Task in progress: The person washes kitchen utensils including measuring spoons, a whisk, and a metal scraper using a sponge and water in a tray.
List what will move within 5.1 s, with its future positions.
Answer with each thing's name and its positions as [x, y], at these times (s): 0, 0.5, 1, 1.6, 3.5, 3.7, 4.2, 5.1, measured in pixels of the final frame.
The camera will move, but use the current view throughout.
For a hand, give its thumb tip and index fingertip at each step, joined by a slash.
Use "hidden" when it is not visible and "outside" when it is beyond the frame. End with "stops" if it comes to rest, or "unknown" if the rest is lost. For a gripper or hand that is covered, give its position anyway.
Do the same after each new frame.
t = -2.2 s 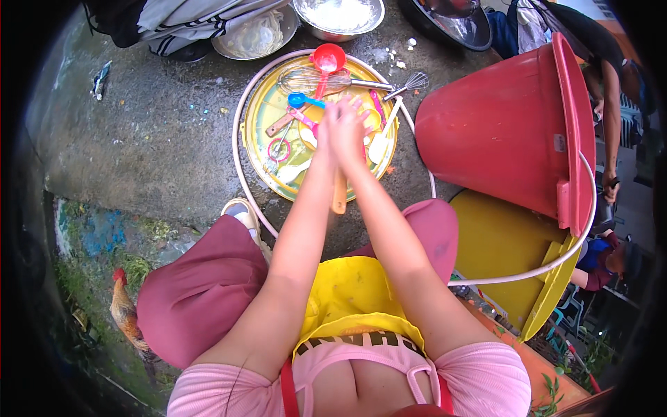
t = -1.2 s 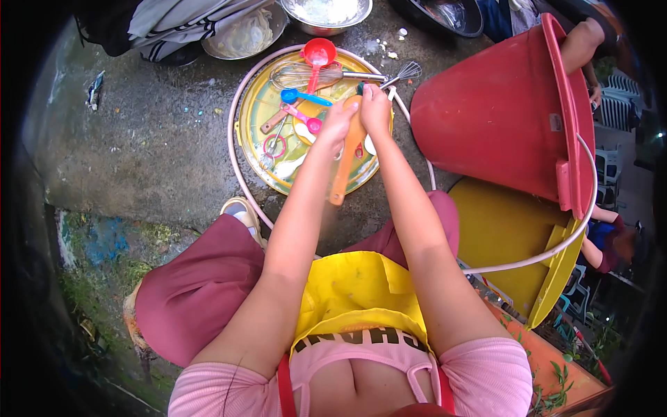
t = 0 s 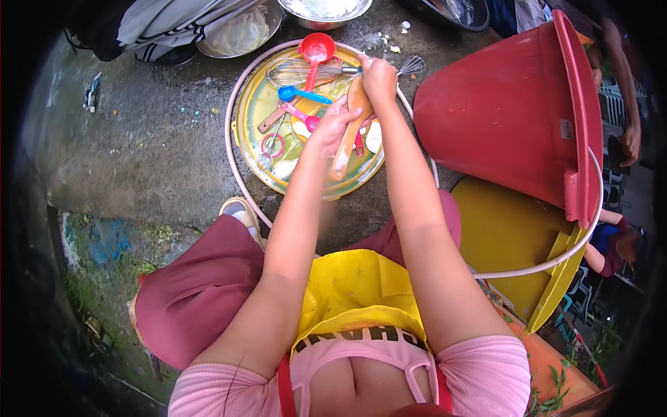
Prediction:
orange rice paddle: [352, 123] [329, 103] [332, 101] [336, 107] [319, 124] [364, 95] [434, 5] hidden
green scouring sponge: [361, 71] [328, 135] [337, 142] [347, 150] [352, 179] [380, 162] [451, 32] [357, 163]
left hand: [362, 107]/[366, 95] [325, 86]/[324, 78] [327, 84]/[328, 79] [317, 64]/[336, 73] [297, 85]/[298, 86] [304, 87]/[315, 87] [319, 126]/[317, 120] [340, 149]/[340, 139]
right hand: [361, 56]/[368, 65] [326, 139]/[343, 116] [340, 112]/[349, 108] [347, 120]/[336, 136] [335, 149]/[333, 156] [377, 127]/[372, 135] [459, 13]/[445, 13] [352, 171]/[356, 163]

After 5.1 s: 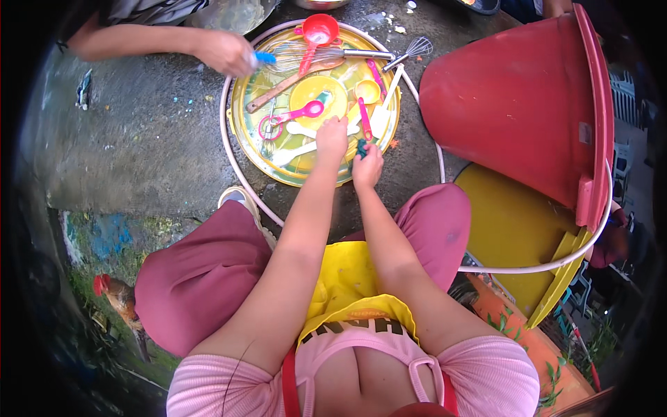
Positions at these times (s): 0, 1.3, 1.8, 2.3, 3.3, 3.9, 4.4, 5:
green scouring sponge: [363, 148] [387, 116] [378, 125] [361, 121] [381, 64] [344, 81] [338, 84] [376, 67]
white rubber spatula: [382, 114] [386, 116] [340, 109] [348, 102] [423, 135] [380, 199] [396, 214] [452, 142]
left hand: [345, 134]/[345, 123] [369, 101]/[380, 85] [311, 118]/[320, 108] [339, 113]/[347, 102] [343, 103]/[353, 94] [339, 121]/[344, 94] [346, 113]/[358, 94] [363, 113]/[372, 105]
right hand: [357, 156]/[362, 148] [375, 116]/[384, 108] [372, 133]/[388, 122] [364, 120]/[370, 119] [388, 46]/[389, 61] [339, 77]/[358, 55] [343, 88]/[353, 62] [382, 55]/[370, 66]

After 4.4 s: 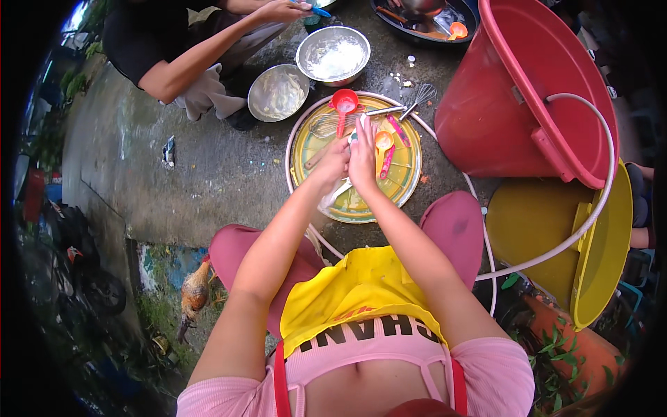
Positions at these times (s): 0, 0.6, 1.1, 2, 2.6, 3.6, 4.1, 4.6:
green scouring sponge: [353, 137] [382, 119] [375, 135] [400, 170] [392, 166] [388, 132] [388, 129] [388, 126]
white rubber spatula: [343, 179] [364, 147] [362, 154] [369, 148] [368, 138] [378, 144] [345, 177] [379, 148]
left hand: [358, 154]/[364, 140] [370, 152]/[376, 145] [370, 152]/[376, 148] [370, 153]/[373, 150] [364, 147]/[372, 138] [379, 150]/[387, 147] [367, 153]/[372, 154] [378, 152]/[384, 152]
right hand: [357, 139]/[360, 120] [383, 108]/[379, 119] [379, 124]/[386, 111] [395, 178]/[402, 169] [396, 159]/[395, 164] [390, 121]/[389, 110] [368, 131]/[373, 119] [391, 113]/[385, 126]

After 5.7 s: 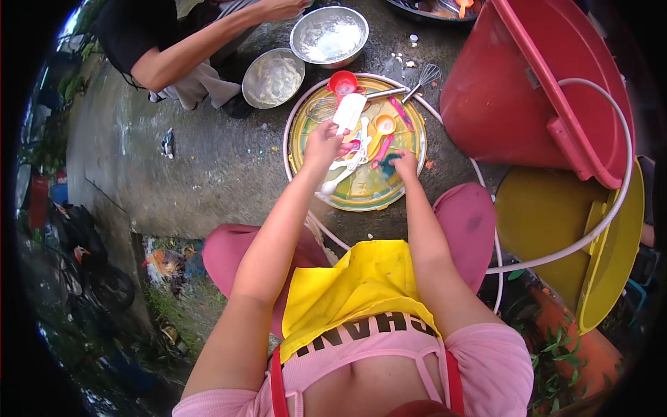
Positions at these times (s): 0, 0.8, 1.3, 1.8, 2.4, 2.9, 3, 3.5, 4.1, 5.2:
green scouring sponge: [389, 164] [362, 119] [350, 141] [346, 146] [362, 131] [372, 120] [367, 124] [374, 141] [379, 157] [379, 158]
white rubber spatula: [346, 117] [350, 143] [347, 151] [348, 139] [349, 143] [365, 143] [363, 143] [371, 150] hidden [285, 116]
left hand: [343, 136]/[341, 122] [347, 159]/[350, 145] [346, 161]/[352, 147] [352, 156]/[359, 144] [354, 151]/[361, 147] [362, 151]/[369, 149] [363, 150]/[369, 150] [367, 161]/[372, 157] [332, 137]/[339, 125] [279, 138]/[284, 127]
right hand: [390, 163]/[393, 157] [357, 112]/[353, 116] [359, 118]/[355, 111] [358, 135]/[356, 117] [358, 124]/[354, 115] [377, 107]/[369, 117] [379, 112]/[369, 115] [388, 126]/[381, 122] [379, 146]/[385, 138] [339, 97]/[334, 96]

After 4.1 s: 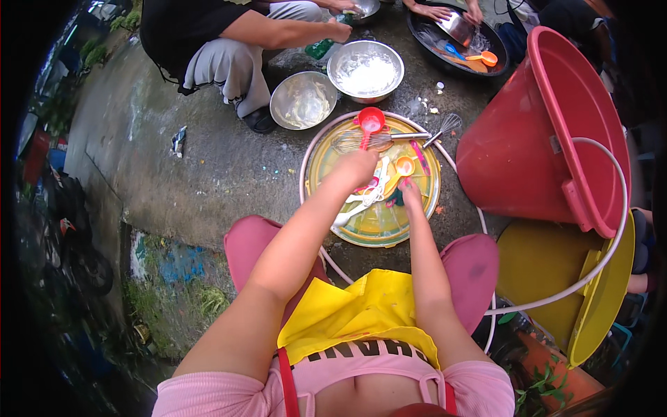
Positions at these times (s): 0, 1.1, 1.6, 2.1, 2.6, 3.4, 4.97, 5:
white rubber spatula: hidden [326, 141] [348, 178] [323, 169] [322, 180] [314, 182] [341, 182] [339, 182]
green dish soap bottle: [324, 43] [324, 43] [324, 43] [378, 106] [388, 208] [389, 222] [441, 110] [441, 110]
left hand: [365, 170]/[372, 160] [317, 161]/[323, 151] [329, 196]/[342, 187] [314, 181]/[323, 175] [310, 189]/[320, 183] [302, 191]/[312, 185] [328, 192]/[334, 183] [327, 191]/[333, 182]
right hand: [397, 186]/[403, 179] [375, 132]/[367, 130] [379, 107]/[409, 88] [396, 87]/[396, 72] [419, 199]/[408, 189] [424, 224]/[402, 206] [457, 95]/[480, 95] [458, 97]/[481, 96]

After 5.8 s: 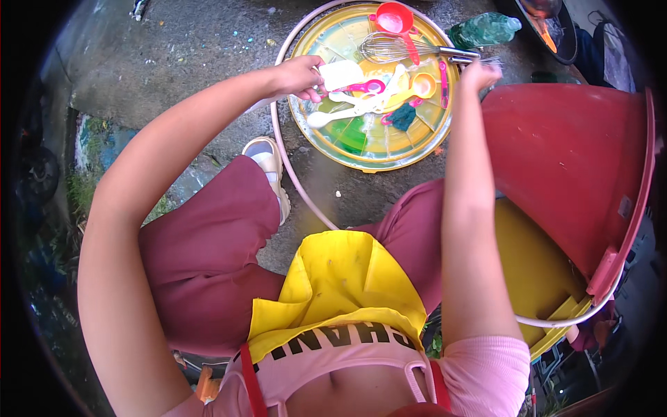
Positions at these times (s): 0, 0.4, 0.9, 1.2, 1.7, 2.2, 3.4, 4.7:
green scouring sponge: [402, 117] [378, 132] [343, 143] [332, 137] [360, 87] hidden [369, 105] [381, 88]
white rubber spatula: [338, 75] [337, 81] [333, 85] [330, 84] [338, 103] [334, 118] [343, 117] [345, 118]
left hand: [322, 79]/[327, 77] [321, 87]/[322, 82] [316, 91]/[319, 87] [314, 90]/[317, 87] [339, 109]/[352, 94] [347, 116]/[364, 103] [362, 119]/[382, 103] [370, 102]/[369, 97]
right hand: [473, 58]/[489, 63] [380, 137]/[388, 129] [349, 146]/[349, 139] [341, 140]/[343, 130] [354, 81]/[360, 80] [369, 83]/[368, 74] [387, 93]/[395, 82] [398, 71]/[385, 79]

